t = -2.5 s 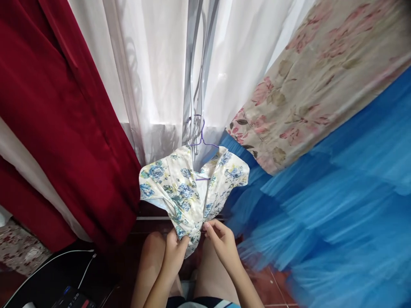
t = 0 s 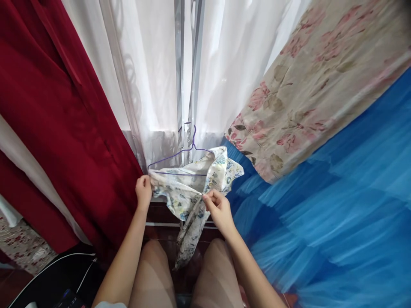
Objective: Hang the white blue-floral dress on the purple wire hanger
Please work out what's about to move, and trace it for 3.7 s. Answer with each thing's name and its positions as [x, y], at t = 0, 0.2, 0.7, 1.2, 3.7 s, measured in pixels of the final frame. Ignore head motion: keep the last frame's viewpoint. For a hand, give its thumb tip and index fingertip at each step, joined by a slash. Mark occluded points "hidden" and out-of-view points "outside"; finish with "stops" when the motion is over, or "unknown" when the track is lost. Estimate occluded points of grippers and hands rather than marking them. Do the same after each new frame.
white blue-floral dress: [196, 197] [202, 202] [218, 199] [230, 244] [189, 205]
left hand: [149, 178]/[152, 179] [168, 189]/[169, 192] [228, 211]/[232, 215] [231, 222]/[234, 229] [144, 173]/[158, 170]
right hand: [205, 196]/[210, 204] [223, 204]/[226, 213] [221, 214]/[219, 213] [257, 232]/[234, 239] [234, 169]/[225, 173]

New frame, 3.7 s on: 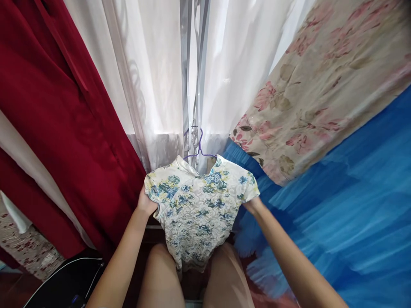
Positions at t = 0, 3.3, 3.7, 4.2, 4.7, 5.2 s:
white blue-floral dress: [198, 210] [182, 217] [188, 217] [186, 215] [190, 216] [191, 198]
right hand: [243, 172]/[233, 176] [201, 244]/[205, 259] [190, 266]/[193, 282] [196, 209]/[194, 218] [195, 179]/[193, 186] [198, 188]/[199, 197]

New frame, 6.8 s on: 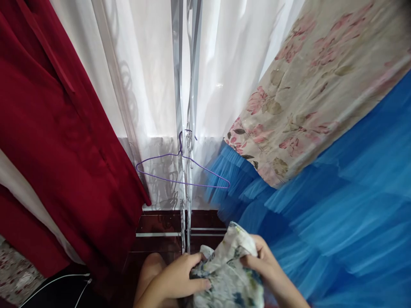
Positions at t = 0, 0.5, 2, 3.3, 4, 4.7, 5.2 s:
white blue-floral dress: [229, 274] [213, 225] [188, 218] [130, 261] [187, 221] [183, 217] [185, 226]
purple wire hanger: [182, 167] [182, 167] [182, 167] [141, 198] [209, 170] [195, 166] [195, 166]
left hand: [209, 284]/[209, 266] [191, 271]/[191, 260] [159, 166]/[163, 163] [159, 180]/[171, 181] [156, 192]/[166, 184] [168, 245]/[165, 235] unknown
right hand: [239, 258]/[235, 250] [221, 163]/[221, 165] [233, 180]/[220, 185] [205, 223]/[201, 190] [241, 205]/[240, 173] [217, 228]/[218, 207] [194, 247]/[196, 256]

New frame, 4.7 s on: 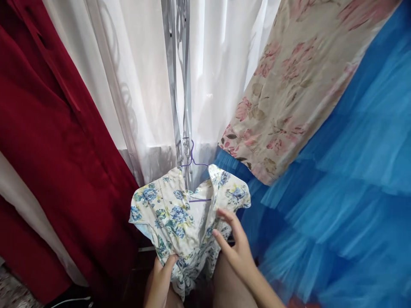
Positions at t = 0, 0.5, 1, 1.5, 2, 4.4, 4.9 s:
white blue-floral dress: [186, 222] [190, 231] [191, 227] [196, 215] [194, 213] [222, 211] [216, 271]
right hand: [220, 227]/[219, 207] [200, 251]/[203, 260] unknown

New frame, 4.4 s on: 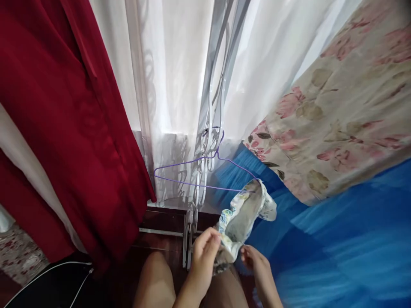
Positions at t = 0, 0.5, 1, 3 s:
white blue-floral dress: [241, 221] [231, 297] [236, 284] [206, 227]
left hand: [216, 236]/[220, 245] [245, 279]/[252, 253] [187, 275]/[180, 272] [146, 176]/[156, 168]
right hand: [245, 245]/[245, 256] [244, 254]/[217, 259] [266, 276]/[255, 257] [271, 190]/[250, 191]

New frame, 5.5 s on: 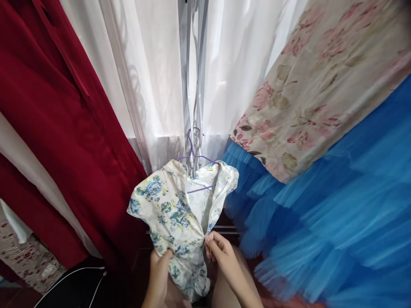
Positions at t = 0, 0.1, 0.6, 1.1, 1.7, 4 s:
white blue-floral dress: [182, 221] [182, 223] [195, 209] [188, 209] [200, 213] [214, 236]
right hand: [205, 238]/[208, 252] [208, 242]/[214, 257] [197, 248]/[196, 267] [194, 183]/[191, 196] [200, 183]/[196, 195] [254, 191]/[255, 195]

